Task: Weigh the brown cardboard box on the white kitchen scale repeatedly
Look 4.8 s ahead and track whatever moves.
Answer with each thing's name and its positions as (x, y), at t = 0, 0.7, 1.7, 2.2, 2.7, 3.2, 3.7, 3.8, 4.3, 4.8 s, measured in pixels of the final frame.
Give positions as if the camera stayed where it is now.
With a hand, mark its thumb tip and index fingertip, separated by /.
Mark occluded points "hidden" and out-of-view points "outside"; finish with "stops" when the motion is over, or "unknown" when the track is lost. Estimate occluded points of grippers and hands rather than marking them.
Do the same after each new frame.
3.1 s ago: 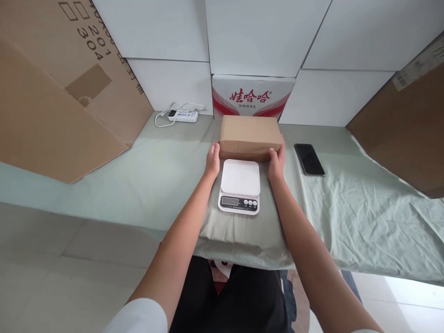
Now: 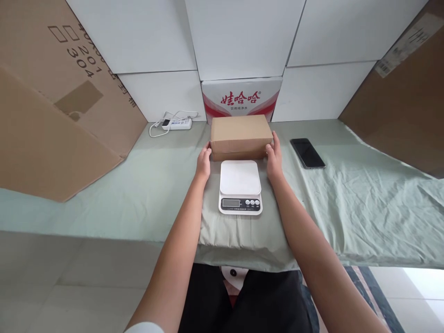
small brown cardboard box: (241, 137) (247, 153) (244, 134) (243, 139) (243, 139) (250, 137) (251, 159) (250, 159) (251, 136) (242, 136)
left hand: (210, 146)/(214, 143) (208, 174)/(216, 165) (208, 141)/(214, 139) (212, 144)/(214, 142) (207, 144)/(215, 144) (209, 157)/(215, 149) (203, 177)/(211, 165) (202, 176)/(208, 164) (203, 158)/(212, 153) (209, 145)/(215, 146)
right hand: (266, 146)/(270, 129) (276, 178)/(285, 151) (268, 145)/(271, 129) (265, 147)/(272, 135) (262, 150)/(269, 134) (274, 160)/(284, 135) (284, 180)/(289, 157) (289, 178)/(294, 155) (292, 156)/(293, 129) (269, 145)/(272, 128)

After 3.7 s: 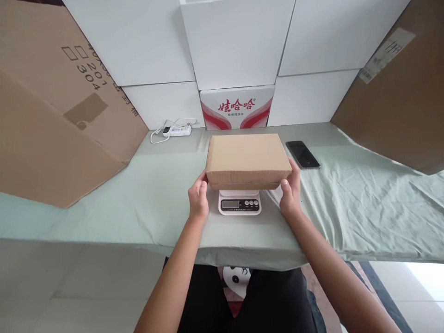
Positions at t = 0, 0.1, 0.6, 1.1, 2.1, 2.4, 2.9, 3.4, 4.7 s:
small brown cardboard box: (248, 161) (247, 160) (247, 138) (239, 140) (239, 142) (240, 141) (243, 143) (243, 157) (242, 134)
left hand: (203, 179)/(210, 168) (201, 178)/(208, 167) (202, 160)/(211, 156) (208, 149)/(214, 150) unknown
right hand: (280, 180)/(284, 157) (285, 177)/(289, 156) (285, 155)/(286, 131) (264, 147)/(267, 131) (261, 147)/(266, 134) (259, 150)/(266, 131) (269, 163)/(279, 136) (271, 174)/(278, 151) (269, 144)/(274, 122)

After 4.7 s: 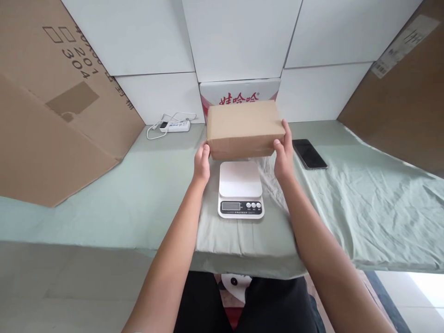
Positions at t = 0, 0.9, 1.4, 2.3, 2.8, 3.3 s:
small brown cardboard box: (245, 130) (243, 139) (243, 138) (248, 135) (253, 160) (255, 142)
left hand: (206, 140)/(214, 138) (199, 140)/(204, 139) (207, 141)/(218, 146) (205, 154)/(212, 147) (204, 180)/(213, 169) (202, 168)/(212, 155)
right hand: (275, 140)/(281, 116) (275, 145)/(283, 129) (268, 146)/(273, 131) (278, 155)/(288, 127) (286, 180)/(294, 154) (298, 164)/(304, 133)

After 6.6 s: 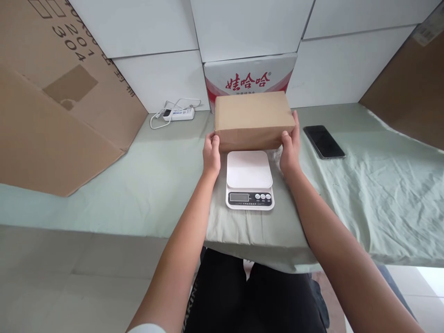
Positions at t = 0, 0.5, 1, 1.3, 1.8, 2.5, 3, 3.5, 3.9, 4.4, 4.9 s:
small brown cardboard box: (253, 121) (259, 144) (258, 148) (258, 147) (254, 116) (249, 126) (249, 126) (249, 122) (262, 146) (260, 149) (263, 134)
left hand: (214, 132)/(218, 134) (215, 164)/(216, 160) (214, 167)/(214, 160) (216, 167)/(219, 157) (217, 132)/(220, 131) (217, 132)/(220, 134) (213, 131)/(215, 131) (215, 133)/(220, 130) (214, 168)/(223, 158) (213, 173)/(221, 159) (209, 161)/(220, 150)
right hand: (282, 133)/(288, 110) (294, 166)/(305, 134) (299, 167)/(307, 137) (302, 164)/(307, 135) (280, 138)/(298, 98) (272, 137)/(278, 115) (280, 133)/(287, 114) (279, 135)/(281, 108) (294, 172)/(306, 135) (297, 174)/(308, 140) (306, 157)/(316, 119)

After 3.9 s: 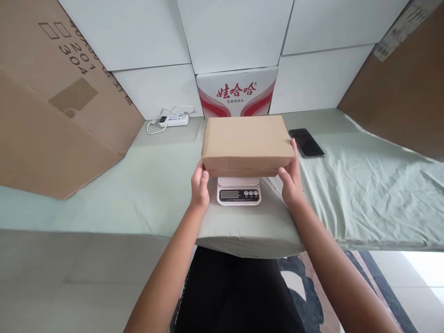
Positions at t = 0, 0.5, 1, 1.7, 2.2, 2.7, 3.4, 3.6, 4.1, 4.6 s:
small brown cardboard box: (247, 146) (246, 149) (246, 135) (240, 129) stops
left hand: (204, 167)/(213, 159) (204, 172)/(211, 159) (199, 160)/(210, 151) (207, 136)/(213, 136) (209, 135)/(214, 137) stops
right hand: (275, 168)/(286, 136) (278, 170)/(287, 140) (282, 154)/(290, 122) (263, 137)/(271, 117) (261, 138)/(268, 118) stops

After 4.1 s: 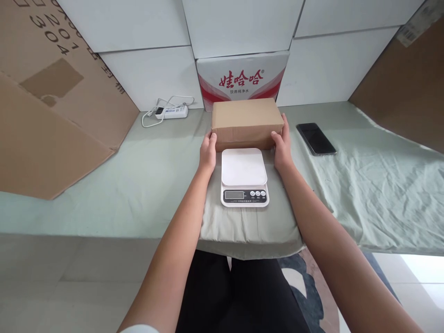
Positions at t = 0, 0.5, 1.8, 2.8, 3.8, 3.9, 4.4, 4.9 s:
small brown cardboard box: (247, 124) (247, 123) (258, 137) (255, 146) (249, 120) (249, 121) (247, 122) (245, 124)
left hand: (214, 129)/(217, 130) (214, 129)/(219, 131) (213, 162)/(217, 143) (207, 167)/(212, 152) (215, 128)/(221, 131) stops
right hand: (270, 132)/(277, 112) (271, 131)/(275, 112) (289, 161)/(304, 127) (292, 167)/(306, 137) (276, 129)/(280, 109) (275, 130)/(280, 109) (272, 129)/(278, 111) (277, 129)/(289, 110)

